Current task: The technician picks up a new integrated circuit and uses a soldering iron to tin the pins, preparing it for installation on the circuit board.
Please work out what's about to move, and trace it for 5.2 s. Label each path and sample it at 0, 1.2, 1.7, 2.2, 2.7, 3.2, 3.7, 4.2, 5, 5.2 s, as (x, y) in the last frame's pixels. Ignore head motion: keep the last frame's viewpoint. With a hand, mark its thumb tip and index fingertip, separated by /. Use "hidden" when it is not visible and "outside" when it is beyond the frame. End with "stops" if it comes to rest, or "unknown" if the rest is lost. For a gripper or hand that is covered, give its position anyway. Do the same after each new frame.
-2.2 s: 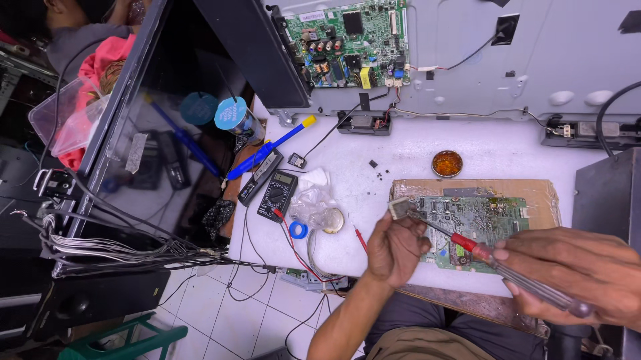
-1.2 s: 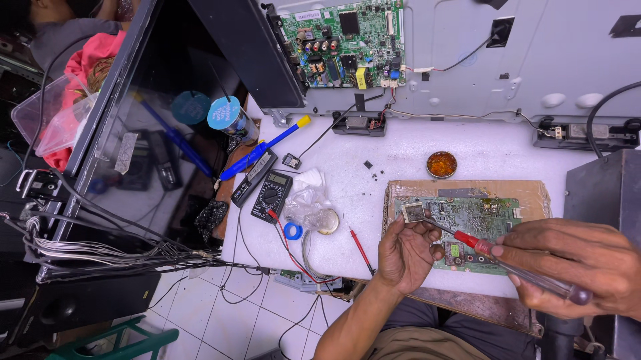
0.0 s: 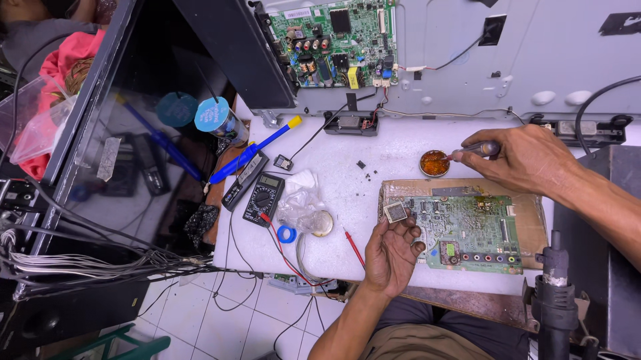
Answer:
square integrated circuit chip: (396, 212) (404, 202) (405, 206) (407, 208) (409, 212) (415, 216) (422, 217) (419, 221) (402, 220) (396, 217)
red and clear screwdriver: (471, 151) (495, 211) (487, 211) (488, 212) (492, 216) (498, 218) (500, 219) (502, 225) (503, 164) (482, 157)
left hand: (387, 226)/(408, 219) (396, 216)/(411, 220) (395, 218)/(412, 222) (397, 220)/(413, 224) (399, 221)/(412, 232) (404, 224)/(416, 236) (408, 224)/(427, 242) (407, 225)/(424, 243) (400, 231)/(396, 225) (388, 226)/(396, 221)
right hand: (458, 164)/(467, 156) (522, 233)/(506, 209) (507, 228)/(483, 201) (500, 232)/(482, 203) (509, 234)/(488, 208) (530, 236)/(508, 214) (529, 238)/(509, 216) (515, 237)/(496, 214) (513, 173)/(514, 160) (486, 161)/(484, 157)

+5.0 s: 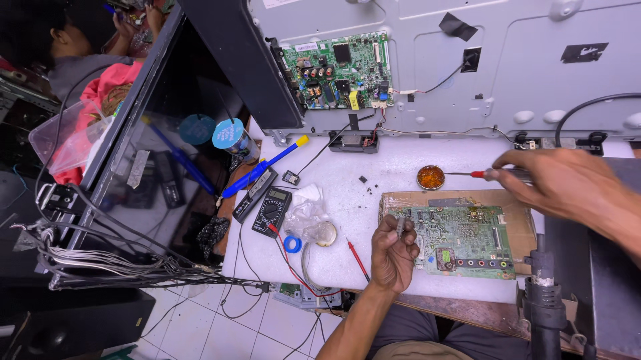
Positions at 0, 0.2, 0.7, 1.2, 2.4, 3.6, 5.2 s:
square integrated circuit chip: (401, 228) (395, 226) (398, 218) (394, 211) (415, 217) (390, 218) (429, 233)
red and clear screwdriver: (491, 175) (473, 170) (467, 177) (471, 179) (486, 213) (520, 156) (459, 183)
left hand: (398, 237)/(395, 233) (387, 234)/(395, 229) (387, 226)/(396, 234) (386, 222)/(403, 223) (404, 225)/(420, 235) (382, 227)/(399, 232) (417, 239)/(441, 247)
right hand: (499, 182)/(501, 171) (475, 173)/(475, 170) (471, 169)/(475, 177) (482, 177)/(479, 182) (504, 228)/(484, 211) (535, 165)/(529, 160) outside

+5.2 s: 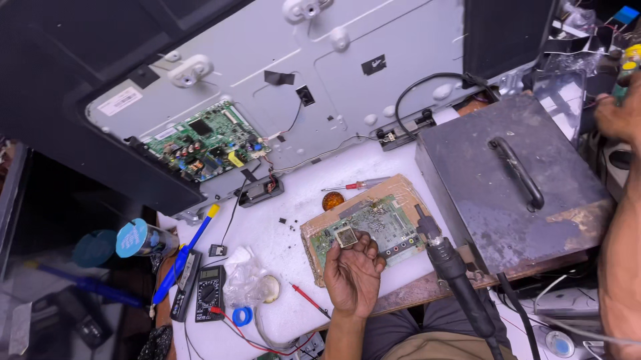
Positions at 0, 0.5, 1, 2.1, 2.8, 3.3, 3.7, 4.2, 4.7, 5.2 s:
square integrated circuit chip: (346, 237) (335, 233) (310, 242) (313, 222) (321, 222) (329, 224) stops
yellow and green soldering iron: (627, 76) (542, 83) (437, 93) (382, 196) (393, 198) (400, 197) (395, 200) stops
left hand: (338, 248)/(359, 243) (328, 245)/(349, 238) (305, 256)/(322, 243) (309, 235)/(321, 233) (316, 235)/(330, 226) (323, 236)/(337, 241) (323, 236)/(339, 230) (324, 236)/(342, 240) stops

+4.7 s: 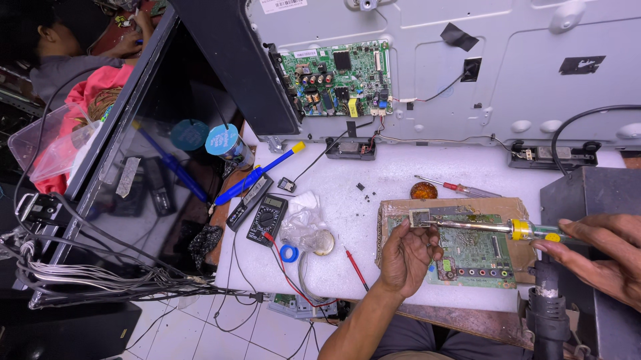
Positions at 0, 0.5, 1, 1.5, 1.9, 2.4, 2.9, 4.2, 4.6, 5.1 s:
square integrated circuit chip: (420, 218) (418, 217) (419, 218) (418, 218) (417, 217) (416, 218) (416, 217) (408, 224) stops
yellow and green soldering iron: (521, 230) (519, 232) (518, 226) (518, 228) (518, 227) (516, 225) (514, 228) (507, 234) stops
left hand: (407, 225)/(424, 240) (406, 225)/(421, 239) (406, 225)/(425, 239) (405, 226)/(424, 241) (404, 225)/(422, 239) (405, 226)/(420, 239) (403, 225)/(421, 239) (398, 230)/(411, 232) (400, 229)/(416, 231) (400, 228)/(413, 236)
right hand: (571, 258)/(543, 223) (562, 263)/(537, 244) (554, 268)/(550, 227) (557, 261)/(539, 239) (570, 261)/(537, 244) (560, 257)/(533, 242) (557, 259)/(537, 238) (540, 268)/(541, 234) (543, 265)/(532, 235) (543, 265)/(527, 239)

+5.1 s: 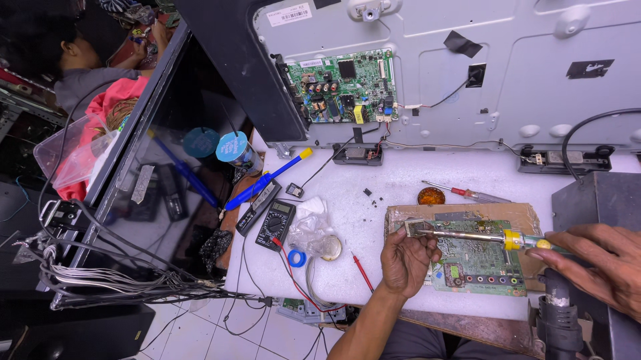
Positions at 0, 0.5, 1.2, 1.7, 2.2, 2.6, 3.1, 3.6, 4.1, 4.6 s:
right hand: (551, 272)/(535, 245) (551, 272)/(539, 240) (558, 271)/(539, 243) (554, 271)/(535, 244) (564, 272)/(534, 249) (565, 271)/(535, 249) (562, 266)/(536, 249) (549, 274)/(544, 239) (563, 271)/(533, 250) (560, 271)/(532, 249)

